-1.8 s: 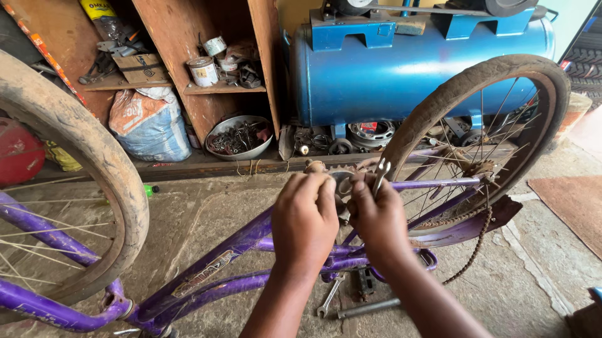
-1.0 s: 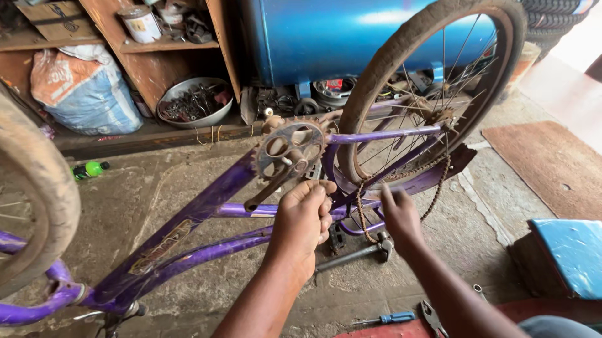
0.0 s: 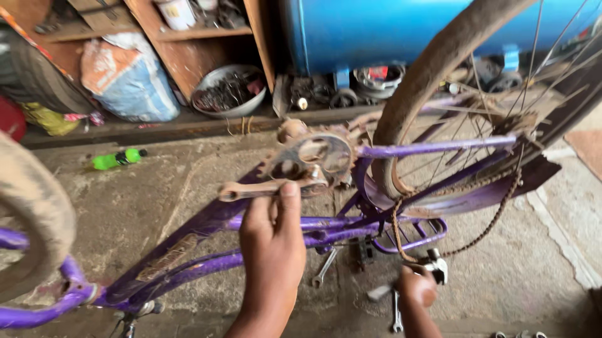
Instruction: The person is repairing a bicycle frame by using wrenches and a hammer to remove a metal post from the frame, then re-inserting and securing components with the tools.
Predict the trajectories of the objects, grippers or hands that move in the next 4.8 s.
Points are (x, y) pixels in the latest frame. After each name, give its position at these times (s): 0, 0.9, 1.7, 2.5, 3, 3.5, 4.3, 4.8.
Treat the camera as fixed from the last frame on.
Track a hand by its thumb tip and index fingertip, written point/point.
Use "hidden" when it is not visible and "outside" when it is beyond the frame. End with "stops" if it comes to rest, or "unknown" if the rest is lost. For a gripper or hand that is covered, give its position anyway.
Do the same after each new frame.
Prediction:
claw hammer with metal handle: (414, 280) hidden (367, 234) hidden (377, 281) (392, 315) (465, 271) (463, 310)
rusty chainring with crank arm: (309, 164) (314, 162) (313, 161) (315, 162) (316, 159) (327, 199) (289, 273) (291, 281)
left hand: (290, 188)/(301, 197) (280, 164)/(279, 214) (278, 166)/(277, 212) (246, 171)/(267, 209) (272, 185)/(268, 229) (287, 224)/(287, 244) (283, 277)/(263, 281) (293, 250)/(281, 262)
right hand: (405, 267)/(410, 265) (431, 175)/(427, 132) (417, 170)/(412, 133) (572, 88)/(567, 91) (340, 200)/(333, 181) (349, 244)/(330, 220) (428, 290)/(430, 293) (363, 280)/(350, 266)

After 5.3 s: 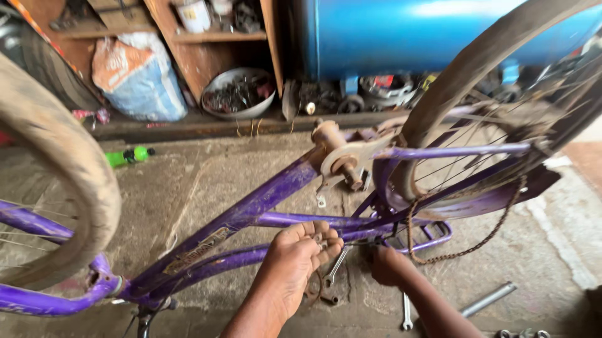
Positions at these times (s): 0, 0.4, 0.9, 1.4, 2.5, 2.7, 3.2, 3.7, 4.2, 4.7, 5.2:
metal cotter pin: hidden (368, 190) (303, 217) (324, 202) (325, 195) (330, 188) (409, 157) (600, 165) outside (591, 136) (431, 157)
small metal nut: (321, 241) (297, 208) (288, 208) (301, 199) (299, 194) (318, 180) hidden hidden hidden hidden (379, 178)
left hand: (317, 245)/(328, 230) (297, 217)/(305, 193) (296, 216)/(306, 180) (304, 203)/(313, 166) (293, 192)/(294, 162) (308, 195)/(306, 172) (360, 245)/(360, 249) outside outside (473, 271)/(462, 272) (374, 181)/(372, 180)
right hand: (370, 263)/(367, 258) (378, 203)/(371, 194) (326, 228)/(323, 209) (339, 204)/(324, 202) (342, 199)/(329, 202) (345, 195)/(335, 199) (425, 163)/(428, 160) outside outside (600, 150)/(589, 130) (439, 161)/(429, 159)

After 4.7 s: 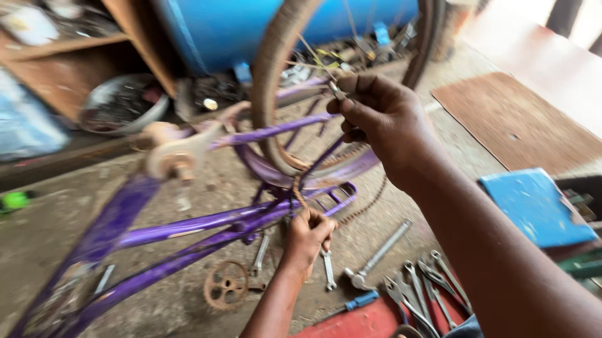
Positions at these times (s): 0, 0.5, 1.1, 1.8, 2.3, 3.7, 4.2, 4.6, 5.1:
metal cotter pin: (337, 92) (186, 143) outside outside (12, 193) outside (0, 192) outside outside
small metal nut: hidden (137, 176) outside outside hidden outside (4, 192) outside outside
left hand: (334, 223)/(326, 226) (131, 181)/(135, 179) outside outside outside outside/(5, 193) outside/(2, 185) outside outside
right hand: (346, 102)/(339, 87) (192, 147)/(191, 146) outside (1, 183)/(2, 176) (26, 206)/(21, 192) (10, 196)/outside (12, 195)/outside (20, 195)/(6, 185) (22, 186)/(15, 180)

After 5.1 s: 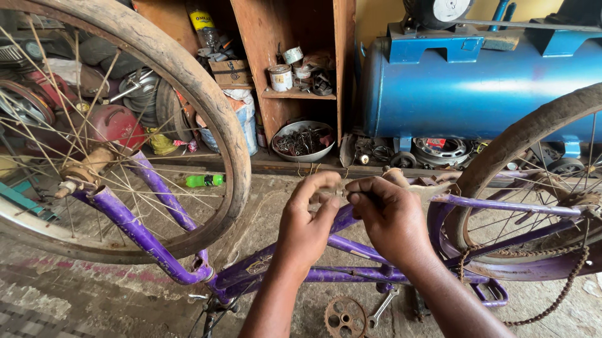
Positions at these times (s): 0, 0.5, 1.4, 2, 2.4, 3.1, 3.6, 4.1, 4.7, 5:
three-armed metal bracket plate: (423, 192) (423, 192) (423, 192) (423, 192) (423, 192) (412, 200) (411, 198) (414, 195) (407, 198) (407, 199)
left hand: (343, 195)/(341, 183) (339, 196)/(343, 186) outside outside (315, 220)/(313, 216) (395, 230)/(365, 191) (396, 226)/(361, 195) (404, 227)/(381, 193) (382, 207)/(404, 221) (382, 205)/(396, 222)
right hand: (354, 195)/(350, 190) (354, 196)/(352, 191) outside (218, 262)/(215, 240) (427, 186)/(426, 179) (452, 196)/(457, 186) (441, 175)/(443, 165) (457, 180)/(446, 162) (450, 208)/(467, 167) (450, 212)/(449, 203)

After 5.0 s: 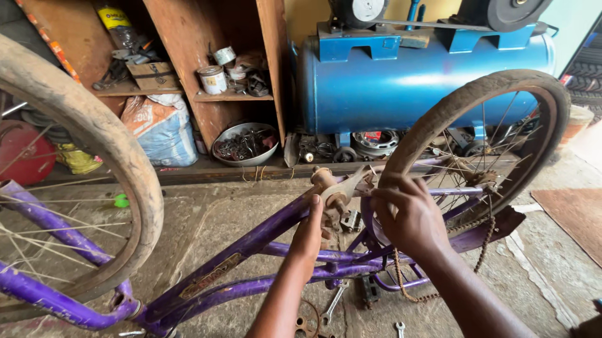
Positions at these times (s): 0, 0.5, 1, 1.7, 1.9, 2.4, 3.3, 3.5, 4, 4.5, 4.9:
large flat double-ended wrench: hidden hidden outside outside outside outside outside (506, 298) (425, 210) (402, 196) (399, 202)
left hand: (316, 201)/(333, 215) (433, 212)/(417, 220) (567, 328)/(543, 312) (558, 325)/(534, 304) (558, 330)/(534, 309) (553, 327)/(527, 306) (388, 216)/(383, 212) (351, 217)/(346, 209) (358, 233)/(311, 169) (340, 211)/(312, 176) (338, 212)/(313, 175)
right hand: (375, 202)/(374, 193) (490, 201)/(485, 193) outside outside outside outside outside/(578, 318) (491, 303)/(471, 291) (427, 218)/(419, 195) (403, 207)/(395, 186) (391, 210)/(385, 187)

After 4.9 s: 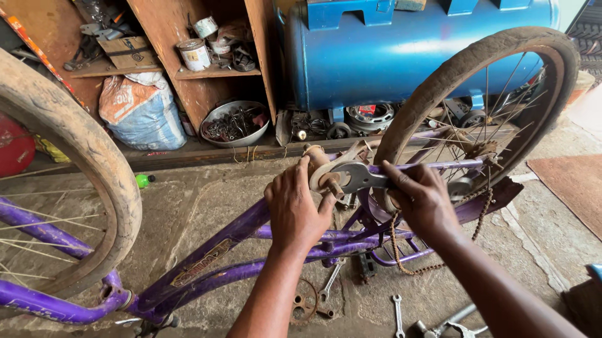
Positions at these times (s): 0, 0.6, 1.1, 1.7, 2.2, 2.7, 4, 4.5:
large flat double-ended wrench: (395, 182) (395, 182) (369, 210) (331, 246) (397, 147) (370, 115) (268, 248) (215, 197)
left hand: (331, 194)/(303, 156) (330, 192)/(301, 155) (329, 191)/(304, 154) (326, 204)/(301, 160) (322, 186)/(325, 160) (321, 183)/(321, 163) (241, 294)/(242, 289) (174, 187)/(160, 189)
right hand: (387, 190)/(380, 167) (390, 186)/(390, 176) (365, 208)/(365, 220) (336, 248)/(329, 244) (401, 146)/(398, 140) (365, 129)/(371, 116) (281, 230)/(257, 245) (252, 245)/(206, 223)

